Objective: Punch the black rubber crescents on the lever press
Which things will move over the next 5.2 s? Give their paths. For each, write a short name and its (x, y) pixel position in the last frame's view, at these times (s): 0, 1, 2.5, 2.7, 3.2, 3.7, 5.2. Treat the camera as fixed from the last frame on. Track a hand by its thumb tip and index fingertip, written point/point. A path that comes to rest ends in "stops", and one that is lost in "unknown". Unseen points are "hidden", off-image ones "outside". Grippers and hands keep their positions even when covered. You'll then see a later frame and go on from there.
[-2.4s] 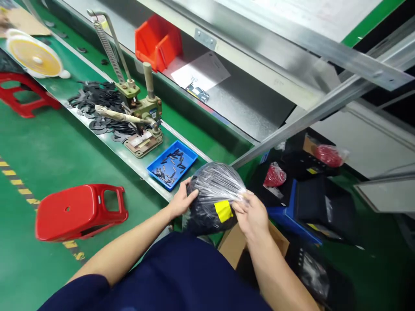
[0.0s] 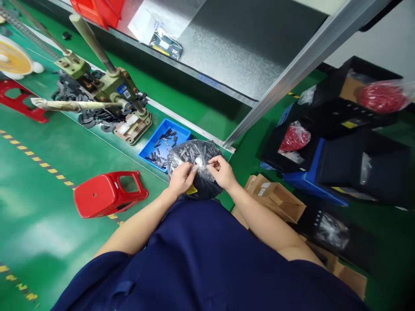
clear plastic bag of black parts with yellow label: (196, 169) (197, 169) (197, 171) (200, 171) (197, 171) (200, 157) (205, 162)
left hand: (196, 169)/(195, 171) (192, 166)/(193, 168) (205, 172)/(200, 167) (195, 176)/(192, 176) (187, 177)/(178, 182) (199, 180)/(198, 188) (204, 147)/(205, 136)
right hand: (205, 165)/(208, 164) (234, 167)/(230, 160) (214, 162)/(212, 162) (228, 157)/(224, 156) (232, 143)/(229, 144) (228, 109)/(223, 112) (227, 147)/(220, 142)

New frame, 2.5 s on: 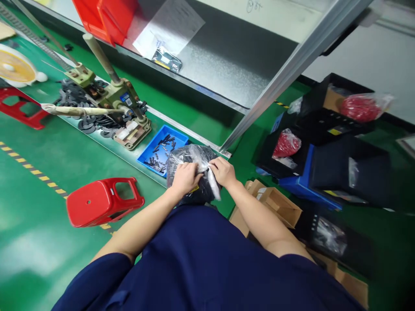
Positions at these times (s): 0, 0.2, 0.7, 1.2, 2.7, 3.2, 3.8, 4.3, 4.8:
clear plastic bag of black parts with yellow label: (195, 174) (197, 173) (195, 172) (198, 159) (203, 163) (202, 164) (204, 162) stops
left hand: (202, 174)/(198, 170) (193, 178)/(190, 178) (186, 177)/(177, 183) (197, 180)/(196, 188) (202, 149)/(202, 139) (191, 170)/(191, 167) (200, 160)/(197, 149) (201, 146)/(198, 145) (203, 138)/(205, 142)
right hand: (211, 164)/(209, 164) (224, 160)/(221, 159) (227, 146)/(225, 147) (223, 115)/(218, 118) (222, 149)/(216, 145) (201, 164)/(199, 166) (205, 151)/(205, 146) (203, 146)/(203, 144) (207, 142)/(203, 141)

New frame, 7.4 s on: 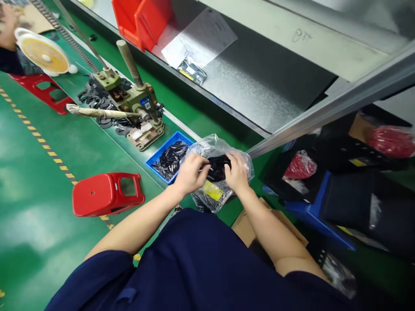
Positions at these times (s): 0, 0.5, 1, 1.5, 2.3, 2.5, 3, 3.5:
handful of small black parts: hidden hidden (215, 169) (216, 173) (224, 167) (218, 165) (192, 151) (172, 156)
left hand: (207, 167)/(207, 163) (217, 187)/(208, 165) (221, 176)/(207, 159) unknown
right hand: (226, 165)/(224, 155) (220, 175)/(229, 163) (216, 168)/(221, 163) (220, 160)/(220, 159) (232, 162)/(232, 154) (225, 162)/(226, 154) (194, 140)/(195, 135) (168, 145)/(173, 145)

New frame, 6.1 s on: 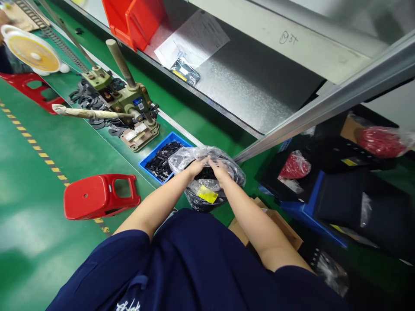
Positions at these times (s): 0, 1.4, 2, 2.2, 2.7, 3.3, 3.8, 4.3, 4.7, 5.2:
handful of small black parts: (207, 170) (181, 156) (168, 154) (168, 155) hidden hidden hidden hidden hidden hidden
right hand: (210, 160)/(215, 159) (181, 144)/(182, 142) (163, 141)/(167, 143) (164, 144)/(168, 145) (171, 147)/(172, 146) (196, 155)/(194, 153) (196, 158)/(196, 157) (190, 147)/(191, 140) (186, 147)/(189, 145) (190, 141)/(191, 138)

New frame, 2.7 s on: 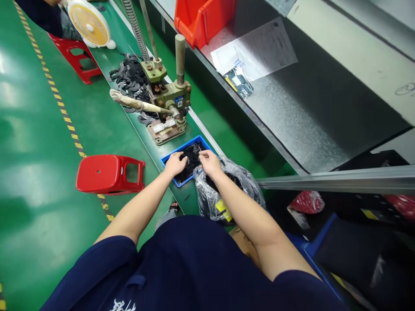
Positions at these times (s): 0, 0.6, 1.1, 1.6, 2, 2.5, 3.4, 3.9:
clear plastic bag of black parts with yellow label: (227, 192) (226, 192) (226, 193) (223, 195) (221, 194) (222, 195) (227, 199) (226, 203)
left hand: (188, 157)/(185, 154) (187, 201)/(190, 199) (186, 186)/(185, 185) (201, 170)/(198, 171) (190, 167)/(192, 168) (206, 179)/(203, 175) (196, 172)/(194, 171) (223, 202)/(229, 196)
right hand: (200, 156)/(200, 154) (221, 170)/(219, 166) (221, 173)/(219, 170) (217, 160)/(219, 151) (211, 157)/(214, 156) (219, 154)/(221, 151) (244, 221)/(243, 225) unknown

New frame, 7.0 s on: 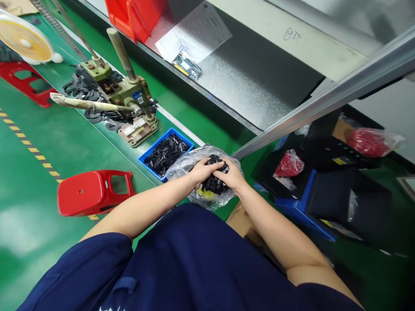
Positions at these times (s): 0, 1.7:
handful of small black parts: (215, 174) (163, 149)
left hand: (225, 163)/(222, 162) (163, 132)/(166, 138)

